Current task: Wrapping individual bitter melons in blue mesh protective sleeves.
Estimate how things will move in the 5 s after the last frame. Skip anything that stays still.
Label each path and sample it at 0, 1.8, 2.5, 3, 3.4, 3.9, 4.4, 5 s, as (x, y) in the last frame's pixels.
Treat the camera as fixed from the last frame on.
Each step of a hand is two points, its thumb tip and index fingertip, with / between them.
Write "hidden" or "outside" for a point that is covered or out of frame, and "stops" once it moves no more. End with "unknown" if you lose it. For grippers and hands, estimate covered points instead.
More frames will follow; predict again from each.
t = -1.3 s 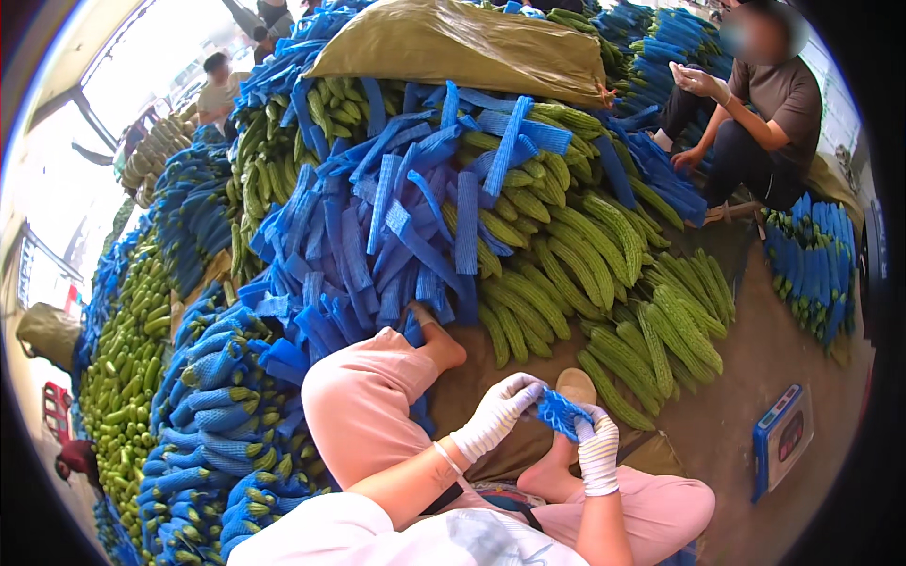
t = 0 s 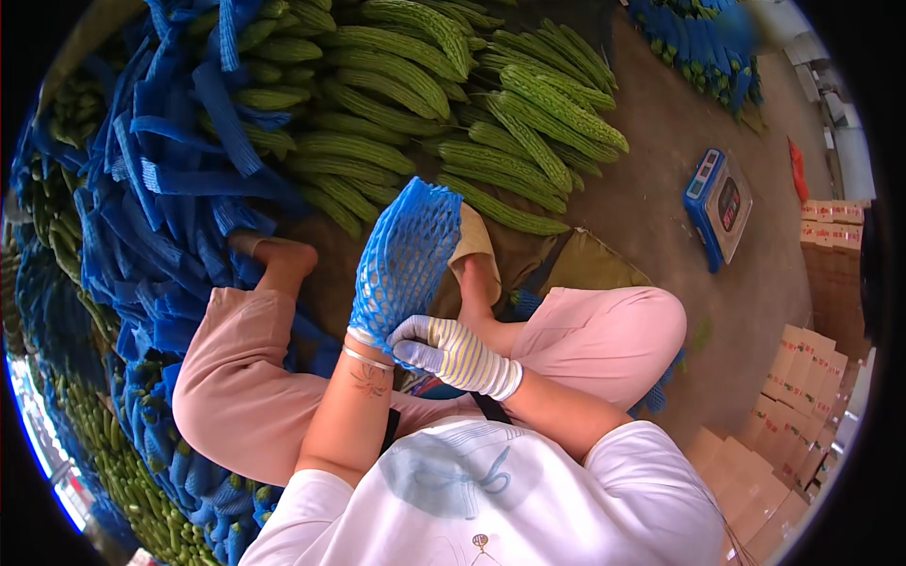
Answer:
blue mesh sleeve: (406, 262) (445, 275) (737, 343) (657, 334) (604, 327) (554, 319) hidden hidden
green bitter melon: hidden (440, 281) (741, 341) (659, 333) (605, 326) (554, 319) hidden hidden
blue mesh sleeve: (228, 31) (228, 31) (228, 31) (228, 31) (228, 31) (228, 31) (228, 31) (225, 49)
left hand: (426, 244)/(426, 203) (434, 319)/(428, 283) (409, 308)/(414, 268) (391, 288)/(400, 259) (389, 281)/(396, 256) (398, 285)/(403, 262) (429, 250)/(405, 214) (307, 192)/(270, 177)
right hand: (399, 348)/(391, 349) (482, 198)/(486, 202) (713, 366)/(721, 328) (583, 325)/(600, 307) (539, 307)/(546, 290) (569, 330)/(571, 312) (586, 130)/(578, 108) (257, 105)/(254, 94)

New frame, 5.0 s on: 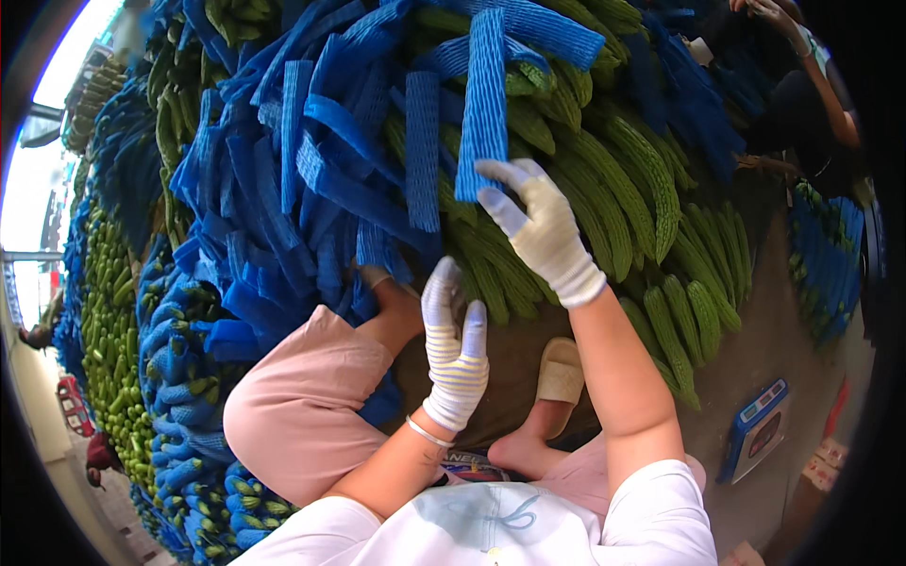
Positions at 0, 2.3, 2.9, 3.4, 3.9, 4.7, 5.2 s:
blue mesh sleeve: (484, 106) (537, 427) (538, 469) (504, 463) (557, 449) (623, 490) hidden
green bitter melon: hidden (625, 360) (622, 357) (570, 402) (554, 435) (620, 484) hidden
left hand: (483, 311)/(453, 270) (548, 374)/(591, 350) (590, 433)/(597, 418) (538, 439)/(555, 427) (492, 487)/(508, 460) (461, 443)/(485, 408) (509, 335)/(504, 296)
right hand: (481, 191)/(479, 167) (633, 383)/(633, 376) (628, 380)/(612, 378) (557, 401)/(551, 400) (606, 384)/(598, 362) (603, 487)/(625, 472) (693, 428)/(692, 417)

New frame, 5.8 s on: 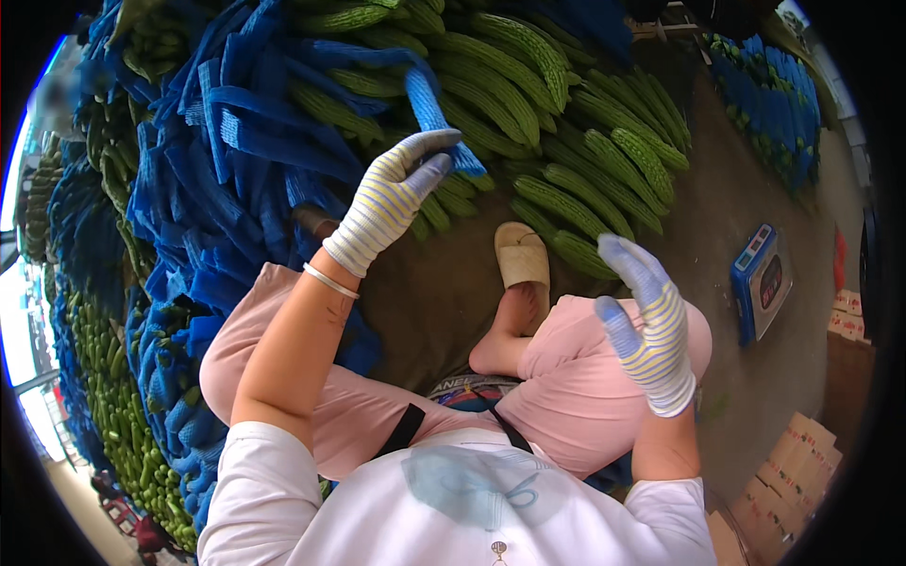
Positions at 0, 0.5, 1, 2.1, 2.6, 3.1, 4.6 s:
blue mesh sleeve: (456, 153) (474, 313) (492, 326) (509, 307) (481, 319) (464, 333) (494, 265)
green bitter melon: (587, 256) (587, 256) (587, 256) (587, 256) (587, 256) (592, 260) (492, 275)
blue mesh sleeve: (411, 74) (529, 165) stops
left hand: (447, 160)/(460, 137) (500, 327)/(496, 256) (504, 345)/(521, 323) (501, 305)/(511, 278) (515, 278)/(523, 240) (527, 290)/(508, 251) (494, 315)/(490, 279)
right hand: (601, 299)/(611, 251) (512, 316)/(499, 290) (522, 307)/(515, 292) (476, 352)/(472, 336) (449, 373)/(441, 368) (615, 286)/(625, 260) (536, 215)/(555, 217)

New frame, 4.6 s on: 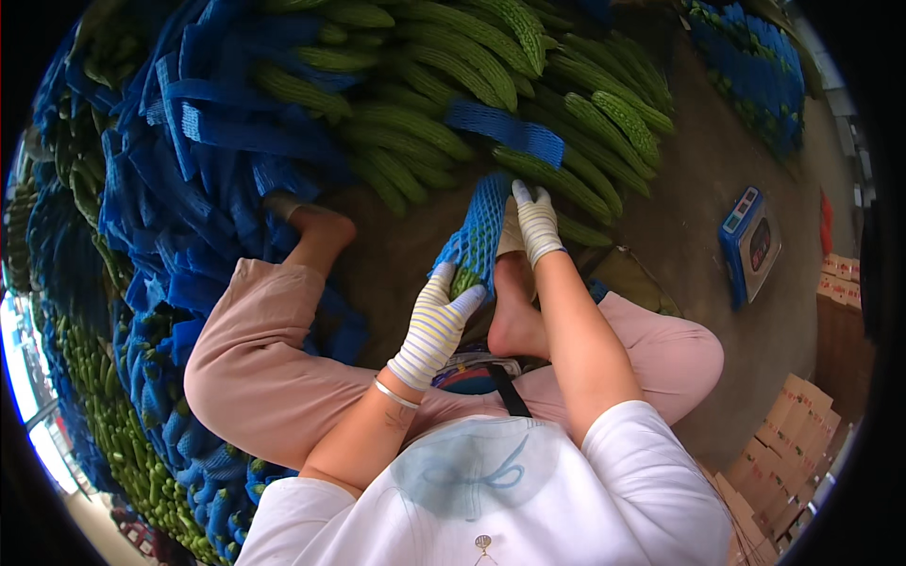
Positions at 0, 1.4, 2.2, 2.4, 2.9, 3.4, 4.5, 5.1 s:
blue mesh sleeve: (505, 132) (505, 132) (463, 202) (496, 224) (471, 264) (475, 284) (450, 258) (464, 338)
green bitter melon: (555, 195) (555, 195) (555, 195) (555, 195) (555, 195) (555, 195) (555, 195) (535, 209)
left hand: (481, 290)/(474, 253) (483, 261)/(486, 235) (492, 241)/(490, 222) (492, 262)/(495, 252) (499, 297)/(508, 291) (537, 343)/(557, 326) (468, 210)/(485, 183) (498, 257)/(512, 259)
right hand: (516, 183)/(535, 184) (721, 312)/(726, 301) (489, 267)/(497, 198) (493, 287)/(527, 207) (513, 294)/(496, 261) (507, 284)/(497, 272) (472, 334)/(460, 338) (573, 251)/(578, 225)

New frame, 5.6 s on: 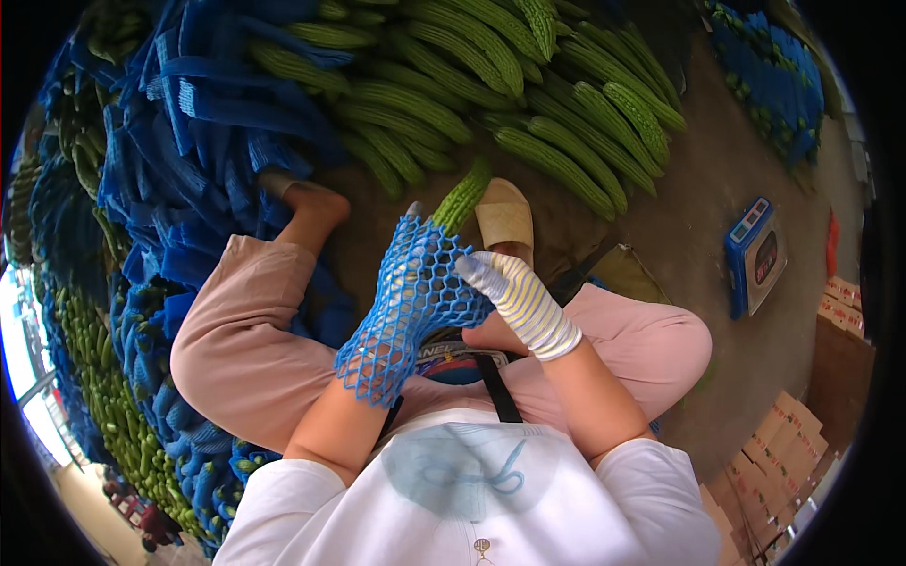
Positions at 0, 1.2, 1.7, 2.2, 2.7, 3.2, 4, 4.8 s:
blue mesh sleeve: (411, 304) (747, 375) (618, 424) hidden hidden hidden hidden hidden
green bitter melon: (453, 212) (758, 357) (618, 421) hidden hidden hidden hidden hidden
blue mesh sleeve: hidden (240, 119) (385, 236) (517, 305) (468, 302) (513, 243) (492, 250) (380, 289)
left hand: (471, 279)/(463, 248) (212, 105)/(211, 98) (367, 201)/(382, 167) (489, 303)/(508, 283) (449, 301)/(465, 278) (457, 269)/(463, 250) (495, 259)/(487, 241) (435, 213)/(432, 175)
right hand: (449, 269)/(445, 268) (742, 408)/(753, 359) (613, 445)/(630, 422) (724, 372)/(732, 356) (480, 302)/(482, 278) (471, 281)/(474, 272) (454, 308)/(455, 294) (551, 187)/(565, 173)

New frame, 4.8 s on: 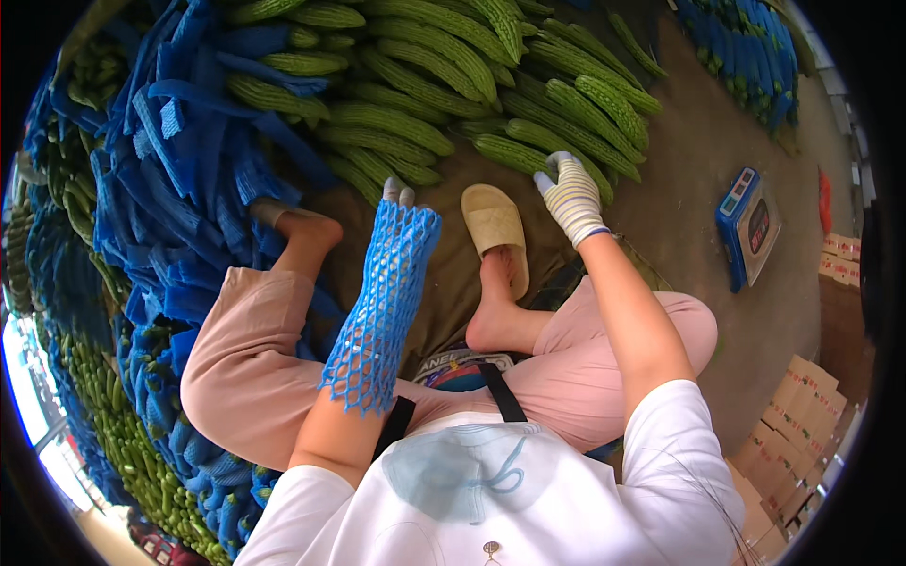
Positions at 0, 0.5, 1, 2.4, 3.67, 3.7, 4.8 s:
blue mesh sleeve: (382, 304) (455, 336) (409, 292) (589, 395) hidden hidden hidden
green bitter melon: (535, 161) (512, 197) (452, 195) (579, 390) hidden hidden hidden
blue mesh sleeve: (272, 75) (272, 75) (272, 75) hidden (264, 77) (272, 71) (437, 331)
left hand: (428, 226)/(421, 189) (535, 297)/(489, 239) (440, 244)/(442, 214) (336, 274)/(357, 236) (329, 89)/(315, 81) (329, 86)/(315, 79) (404, 287)/(404, 238)
right hand: (538, 188)/(550, 173) (528, 215)/(526, 215) (460, 202)/(458, 210) (550, 371)/(564, 348) (728, 274)/(733, 247) (718, 281)/(724, 252) (445, 305)/(440, 285)

